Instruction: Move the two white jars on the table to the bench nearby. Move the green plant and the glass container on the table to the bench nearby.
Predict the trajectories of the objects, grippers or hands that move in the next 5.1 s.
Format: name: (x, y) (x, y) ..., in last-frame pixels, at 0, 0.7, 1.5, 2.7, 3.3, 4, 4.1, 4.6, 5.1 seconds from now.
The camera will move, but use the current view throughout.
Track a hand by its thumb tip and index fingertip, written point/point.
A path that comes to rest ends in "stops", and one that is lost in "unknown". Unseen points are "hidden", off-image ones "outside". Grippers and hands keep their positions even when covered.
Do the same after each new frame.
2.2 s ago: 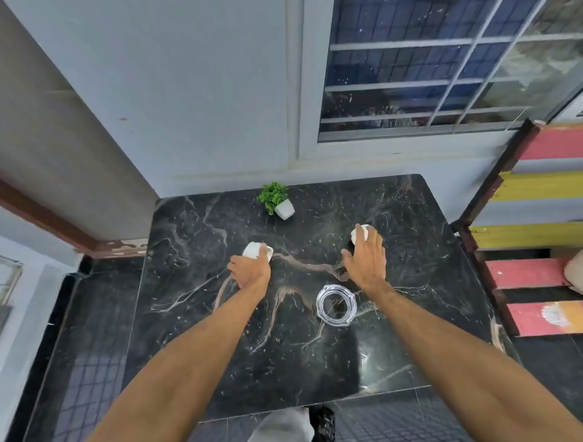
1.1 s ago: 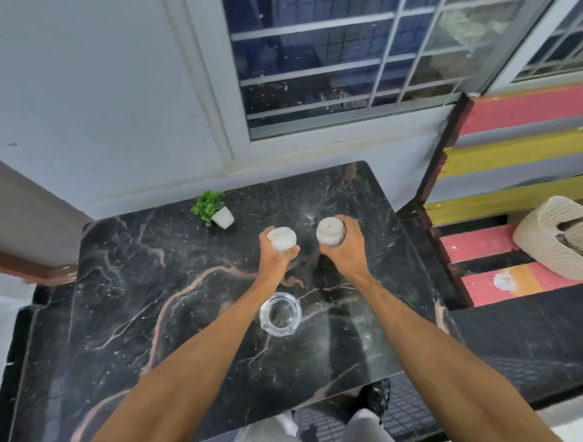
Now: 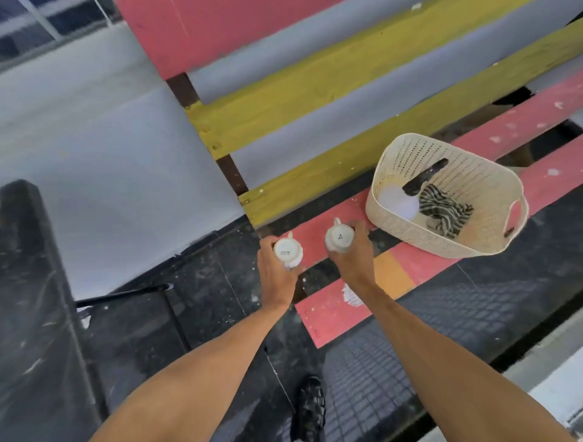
small green plant in white pot: outside outside outside outside outside (294, 327) (315, 319) (326, 305) (331, 304)
clear glass container: outside outside outside outside outside (387, 331) (396, 312) (374, 286) (373, 284)
left hand: (306, 266)/(282, 242) (311, 267)/(267, 235) outside outside outside (318, 357)/(292, 317) (332, 344)/(313, 308) (334, 328)/(320, 299) (329, 349)/(292, 298)
right hand: (329, 249)/(344, 228) (321, 256)/(343, 212) outside outside outside (425, 343)/(412, 331) (425, 324)/(416, 317) (398, 291)/(393, 286) (408, 300)/(417, 285)

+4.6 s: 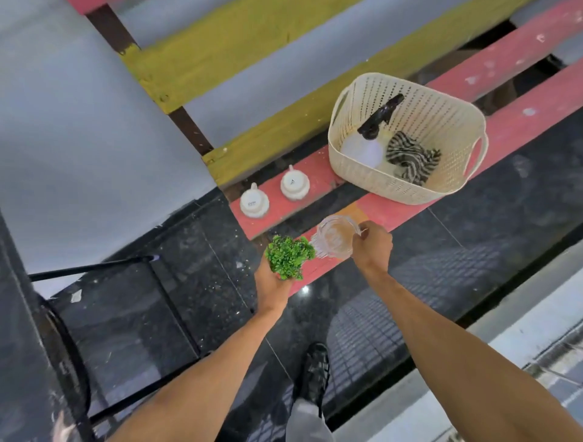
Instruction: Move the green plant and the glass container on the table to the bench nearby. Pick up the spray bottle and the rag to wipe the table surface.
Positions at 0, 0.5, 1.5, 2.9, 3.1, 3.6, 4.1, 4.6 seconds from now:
white spray bottle with black nozzle: (366, 144) (366, 144) (373, 139) outside outside outside outside outside
black and white striped rag: (413, 159) (413, 159) (407, 154) outside outside outside outside outside
left hand: (299, 279)/(285, 252) (286, 295)/(252, 250) (381, 151)/(369, 132) outside outside outside outside outside
right hand: (362, 241)/(357, 237) (362, 244)/(374, 229) (416, 164)/(423, 138) outside outside outside outside outside

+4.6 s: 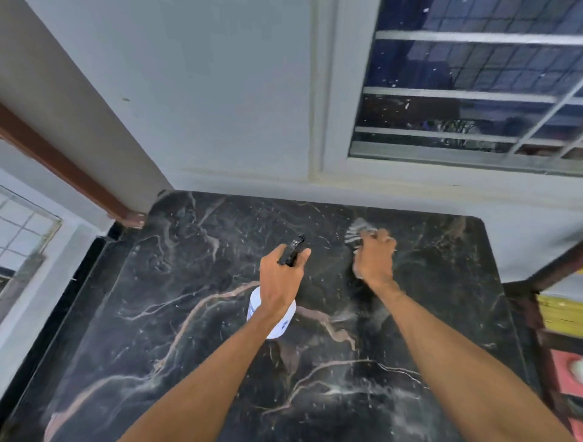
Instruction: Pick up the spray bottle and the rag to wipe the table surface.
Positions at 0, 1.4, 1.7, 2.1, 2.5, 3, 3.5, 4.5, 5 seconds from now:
white spray bottle with black nozzle: (274, 301) (353, 293) (375, 296) (314, 288) (214, 308) (108, 297) (83, 289) outside outside
black and white striped rag: (360, 241) (442, 270) (467, 237) (394, 224) (305, 232) (208, 216) (143, 219) (188, 325) (133, 305)
left hand: (306, 251)/(292, 269) (391, 251)/(377, 265) (413, 253)/(398, 265) (346, 241)/(336, 255) (240, 250)/(234, 269) (140, 242)/(137, 253) (116, 236)/(98, 250) (127, 370)/(122, 397) (66, 395)/(50, 434)
right hand: (363, 251)/(360, 236) (452, 278)/(443, 257) (475, 249)/(471, 234) (402, 237)/(397, 220) (313, 237)/(309, 224) (214, 226)/(212, 213) (157, 221)/(144, 210) (202, 323)/(185, 313) (143, 311)/(130, 296)

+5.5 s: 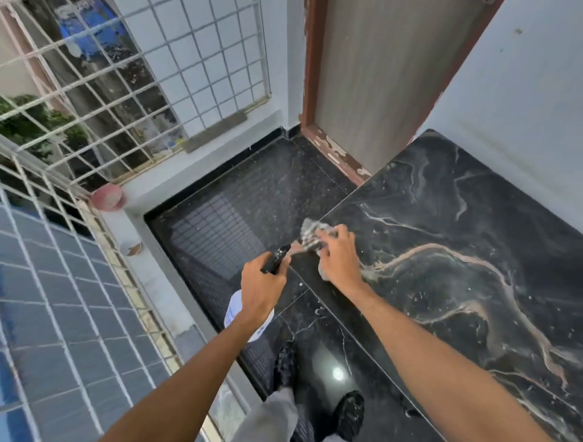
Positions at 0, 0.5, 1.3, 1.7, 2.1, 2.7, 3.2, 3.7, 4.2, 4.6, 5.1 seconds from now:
white spray bottle with black nozzle: (252, 305) (301, 387) (344, 374) (305, 287) (298, 237) (324, 207) (392, 232) (462, 255) (423, 231) (370, 224) (347, 239)
black and white striped rag: (315, 238) (376, 331) (405, 317) (363, 238) (385, 190) (399, 177) (495, 243) outside (456, 194) (430, 222) (445, 256)
left hand: (287, 257)/(274, 277) (344, 332)/(335, 357) (381, 325)/(373, 344) (343, 247)/(333, 260) (333, 202)/(324, 214) (363, 180)/(354, 190) (437, 214)/(427, 221) (501, 235)/(495, 243) (454, 203)/(452, 211) (412, 200)/(405, 208) (393, 224)/(386, 230)
right hand: (326, 250)/(318, 232) (391, 349)/(378, 324) (418, 334)/(408, 309) (373, 253)/(364, 234) (391, 199)/(388, 185) (409, 187)/(404, 173) (505, 260)/(501, 242) outside (468, 205)/(459, 189) (443, 240)/(434, 218) (444, 278)/(452, 257)

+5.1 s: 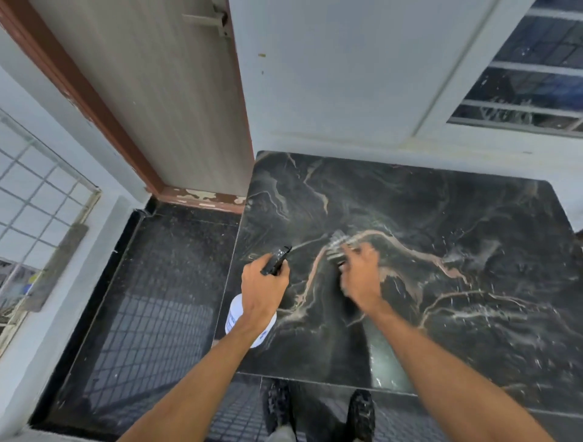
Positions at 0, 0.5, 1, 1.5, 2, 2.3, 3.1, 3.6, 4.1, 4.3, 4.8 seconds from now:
white spray bottle with black nozzle: (254, 310) (316, 367) (431, 413) (398, 396) (397, 422) (440, 428) (546, 399) (481, 350) (399, 285) (377, 269) (369, 255)
black and white striped rag: (339, 251) (357, 343) (546, 328) (411, 313) (430, 374) (509, 377) (577, 351) (559, 290) (421, 253) (440, 221) (380, 202)
left hand: (283, 263)/(280, 277) (347, 314)/(348, 333) (458, 359)/(463, 376) (411, 333)/(415, 356) (429, 363)/(442, 386) (480, 385)/(483, 408) (570, 357)/(582, 370) (494, 306)/(501, 319) (416, 246)/(415, 255) (393, 231)/(394, 240) (383, 216)/(384, 227)
right hand: (351, 269)/(344, 248) (377, 365)/(361, 338) (556, 351)/(549, 328) (433, 334)/(412, 306) (445, 397)/(431, 364) (526, 404)/(516, 371) outside/(582, 342) (567, 310)/(560, 291) (437, 267)/(425, 249) (448, 237)/(444, 223) (394, 212)/(381, 199)

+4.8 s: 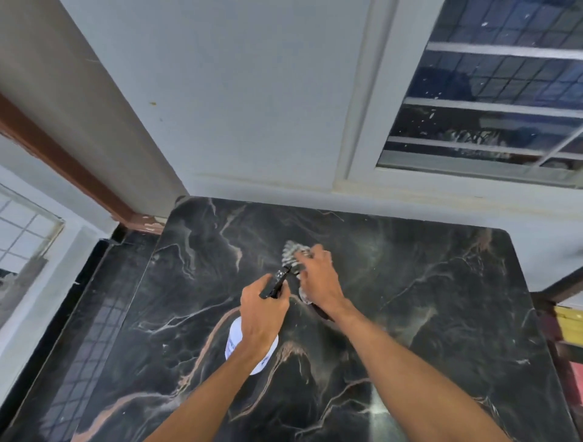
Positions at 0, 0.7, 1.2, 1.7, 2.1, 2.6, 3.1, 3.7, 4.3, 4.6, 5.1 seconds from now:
white spray bottle with black nozzle: (254, 334) (371, 327) (390, 340) (414, 329) (419, 371) (322, 341) (199, 300) (130, 317) (89, 324) (85, 365) outside
black and white striped rag: (295, 258) (460, 256) (403, 244) (482, 242) (467, 304) (427, 260) (246, 230) (247, 210) (163, 241) (199, 264) (315, 328)
left hand: (282, 283)/(277, 298) (408, 282)/(390, 296) (416, 288)/(402, 304) (441, 280)/(433, 295) (446, 315)/(435, 334) (352, 281)/(340, 298) (233, 248)/(221, 264) (163, 258)/(152, 271) (122, 264)/(111, 278) (119, 296)/(106, 317) (183, 413)/outside
right hand: (309, 271)/(297, 254) (473, 266)/(465, 250) (418, 248)/(407, 236) (493, 255)/(488, 233) (484, 320)/(466, 297) (436, 270)/(431, 255) (259, 235)/(250, 224) (253, 215)/(254, 205) (173, 248)/(164, 235) (213, 274)/(201, 258) (329, 342)/(319, 320)

